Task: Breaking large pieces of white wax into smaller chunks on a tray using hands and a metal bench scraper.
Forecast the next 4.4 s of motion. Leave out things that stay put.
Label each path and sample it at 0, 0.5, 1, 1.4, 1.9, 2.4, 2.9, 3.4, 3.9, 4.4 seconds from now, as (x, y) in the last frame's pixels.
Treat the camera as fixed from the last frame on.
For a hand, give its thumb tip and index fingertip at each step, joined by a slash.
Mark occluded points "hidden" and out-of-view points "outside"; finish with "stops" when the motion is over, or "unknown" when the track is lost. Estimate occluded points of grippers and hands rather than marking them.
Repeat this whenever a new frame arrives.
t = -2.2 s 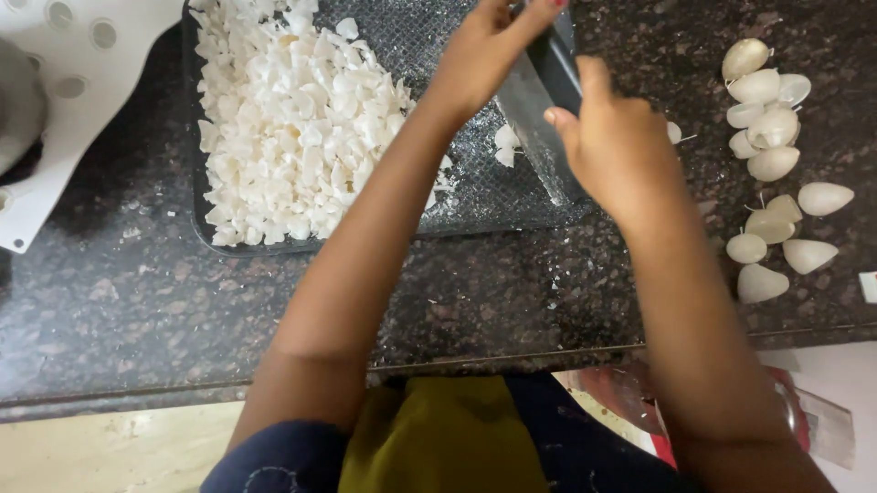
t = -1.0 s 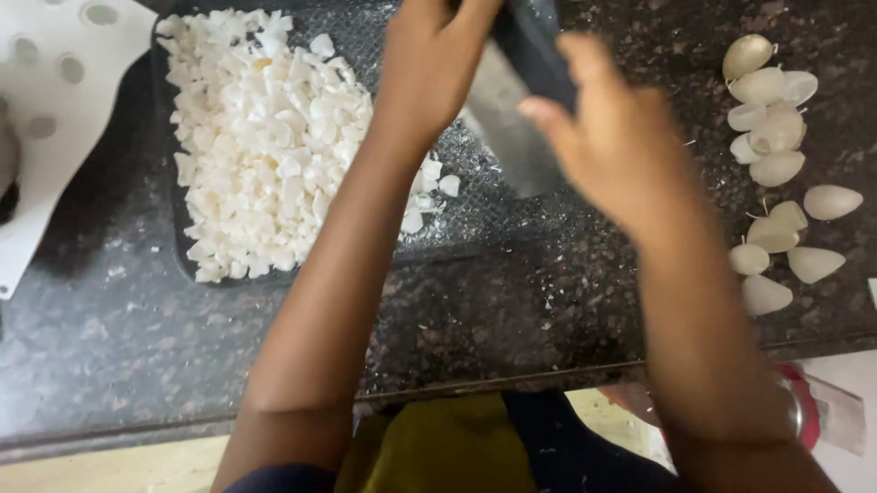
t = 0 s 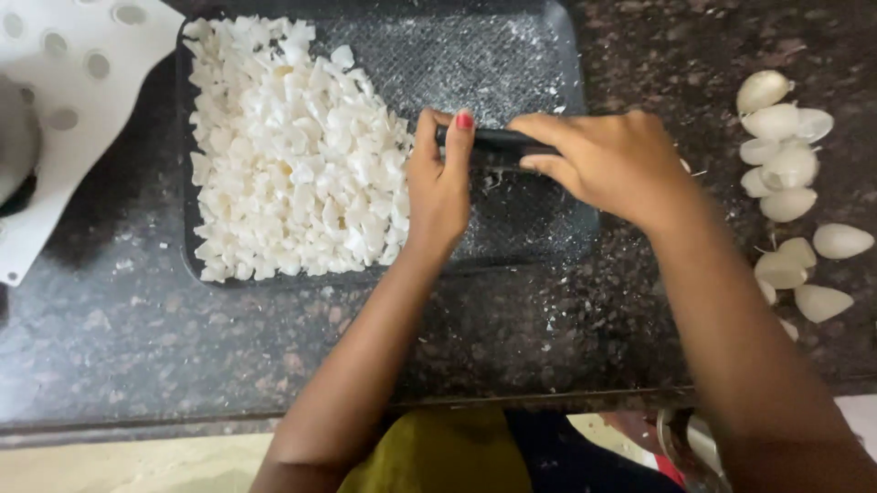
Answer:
metal bench scraper with dark handle: (499, 148) (563, 77) (432, 119) (513, 102) (561, 162) (776, 196) outside outside (692, 151) (618, 127)
rounded white wax piece with wick: (766, 290) (766, 290) (766, 290) (766, 290) (766, 290) (766, 290) (830, 316) (658, 176) (570, 152) (570, 152)
left hand: (461, 116)/(464, 136) (390, 121)/(386, 110) (444, 231)/(391, 156) (449, 214)/(405, 135) (471, 205)/(460, 146) (595, 199)/(587, 127) (828, 335)/(833, 273) (654, 190)/(649, 166) (539, 152)/(541, 116) (654, 20)/(636, 4)
right hand: (524, 172)/(517, 125) (588, 87)/(616, 11) (452, 161)/(463, 111) (526, 146)/(544, 112) (587, 176)/(597, 136) (835, 240)/(846, 207) outside outside (732, 163)/(768, 118) (634, 126)/(674, 78)

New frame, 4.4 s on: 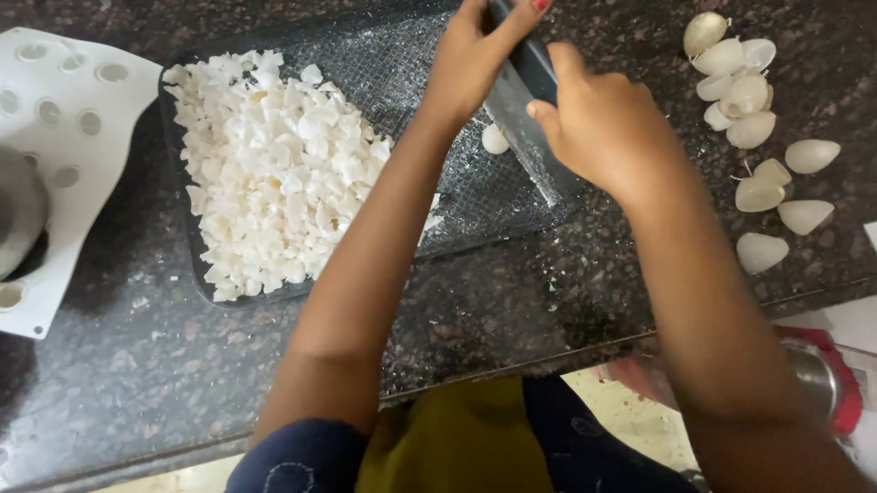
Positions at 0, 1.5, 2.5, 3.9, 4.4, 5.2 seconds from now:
metal bench scraper with dark handle: (528, 112) (549, 115) (512, 115) (491, 123) (489, 120) (622, 120)
rounded white wax piece with wick: (495, 138) (494, 141) (517, 151) stops
left hand: (533, 5)/outside (500, 158)/(484, 125) (403, 115)/(407, 92) (488, 38)/(501, 10) (482, 40)/(492, 22) (488, 231)/(488, 203)
right hand: (536, 109)/(563, 57) (566, 118)/(597, 68) (529, 131)/(548, 69) (490, 139)/(517, 98) (486, 137)/(510, 97) (648, 116)/(687, 82)

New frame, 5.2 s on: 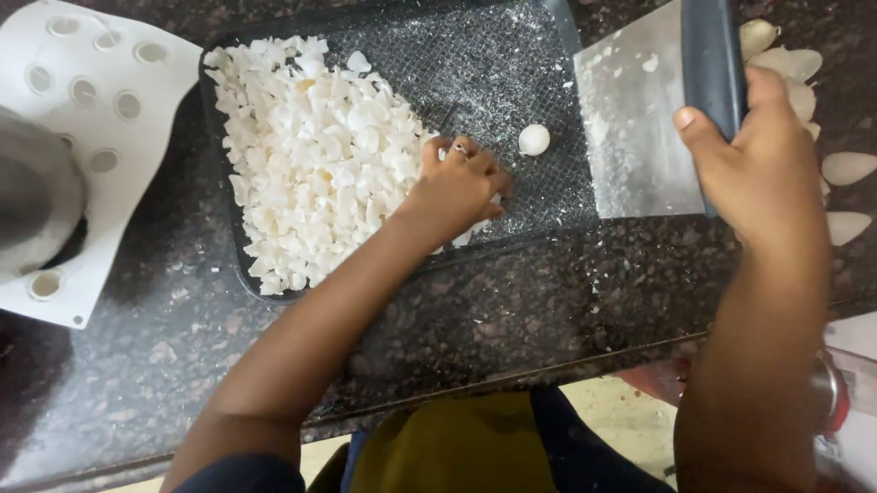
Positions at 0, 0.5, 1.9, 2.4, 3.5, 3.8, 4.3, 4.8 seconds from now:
metal bench scraper with dark handle: (655, 116) (654, 111) (627, 116) (589, 120) (592, 129) (583, 116) (551, 95) (492, 118)
left hand: (504, 222)/(505, 194) (451, 171)/(449, 160) (584, 3)/(578, 1) (598, 40)/(575, 65) (598, 31)/(573, 63) (603, 19)/(572, 59) (551, 9)/(549, 60) outside
right hand: (684, 114)/(727, 81) (681, 115)/(721, 83) (638, 144)/(675, 91) (593, 134)/(627, 85) (600, 134)/(635, 85) (589, 131)/(624, 79) (564, 118)/(590, 74) (502, 113)/(531, 66)

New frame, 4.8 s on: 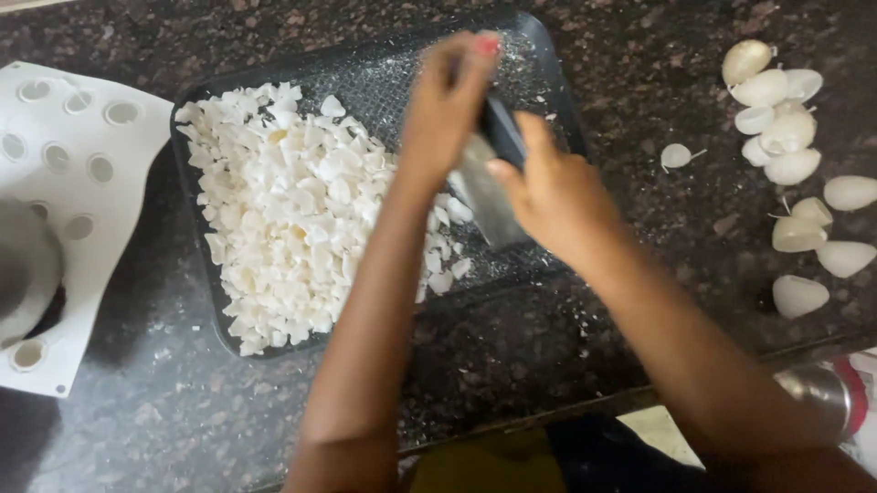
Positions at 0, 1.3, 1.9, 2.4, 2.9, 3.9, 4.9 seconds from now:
metal bench scraper with dark handle: (491, 167) (601, 141) (543, 146) (501, 143) (481, 137) (491, 130) (593, 144)
rounded white wax piece with wick: hidden (479, 169) (475, 175) (475, 175) (475, 175) (475, 175) (510, 172)
left hand: (484, 49)/(463, 41) (486, 181)/(470, 153) (450, 131)/(440, 129) (507, 55)/(486, 43) (460, 58)/(468, 93) (441, 74)/(441, 57) (515, 191)/(491, 172)
right hand: (501, 164)/(527, 117) (630, 157)/(671, 105) (571, 154)/(604, 96) (510, 154)/(541, 105) (486, 155)/(509, 106) (512, 145)/(534, 91) (609, 155)/(645, 108)

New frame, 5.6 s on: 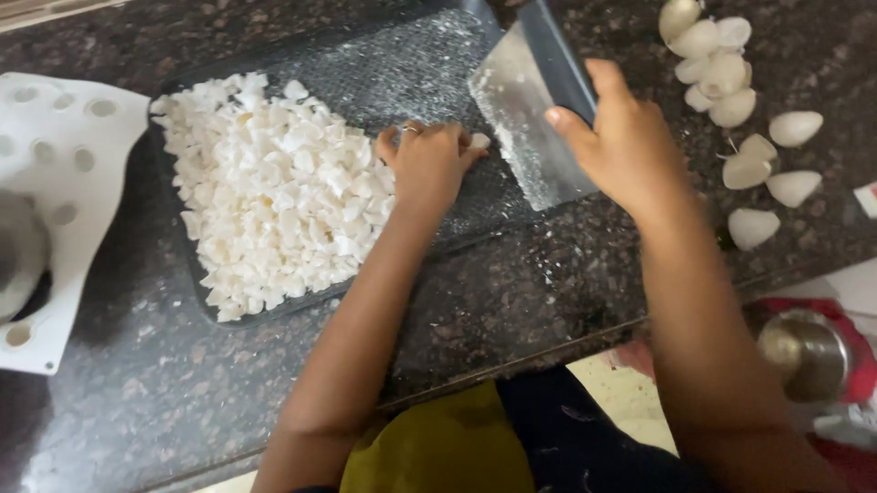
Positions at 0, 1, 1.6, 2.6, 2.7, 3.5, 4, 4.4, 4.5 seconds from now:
metal bench scraper with dark handle: (534, 107) (559, 119) (520, 126) (494, 119) (491, 124) (602, 99) (486, 113) stops
rounded white wax piece with wick: (478, 141) (486, 162) (486, 162) (486, 162) (486, 162) (492, 130) (453, 155) stops
left hand: (482, 152)/(463, 148) (476, 129)/(470, 116) (515, 47)/(497, 49) (487, 51)/(474, 71) (481, 47)/(473, 69) (487, 148)/(491, 118) (419, 85)/(408, 63) (469, 10)/outside (474, 13)/(446, 6)
right hand: (553, 114)/(588, 68) (575, 127)/(614, 64) (529, 138)/(555, 92) (497, 131)/(516, 86) (492, 127)/(511, 85) (625, 106)/(664, 58) (497, 119)/(518, 69) (490, 113)/(513, 63) (489, 113)/(513, 63)

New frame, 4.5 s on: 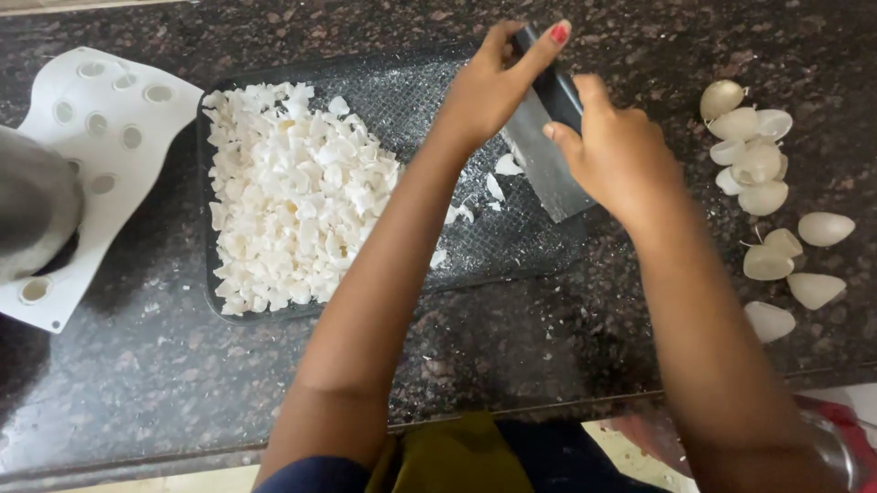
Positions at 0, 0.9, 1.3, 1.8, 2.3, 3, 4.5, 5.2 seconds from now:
metal bench scraper with dark handle: (548, 130) (533, 135) (531, 131) (563, 121) (563, 132) (522, 140) (506, 133) (641, 133)
rounded white wax piece with wick: (508, 164) (508, 164) (508, 164) (508, 164) (491, 165) (486, 169) (486, 169) (535, 166)
left hand: (556, 40)/(524, 33) (538, 57)/(517, 61) (533, 54)/(516, 67) (525, 132)/(497, 81) (477, 190)/(469, 158) (524, 47)/(503, 29) (515, 74)/(497, 61) (532, 174)/(532, 140)
right hand: (550, 131)/(579, 90) (535, 137)/(560, 92) (529, 132)/(556, 92) (577, 127)/(605, 85) (581, 132)/(611, 97) (527, 147)/(556, 105) (510, 151)/(533, 117) (666, 134)/(706, 97)

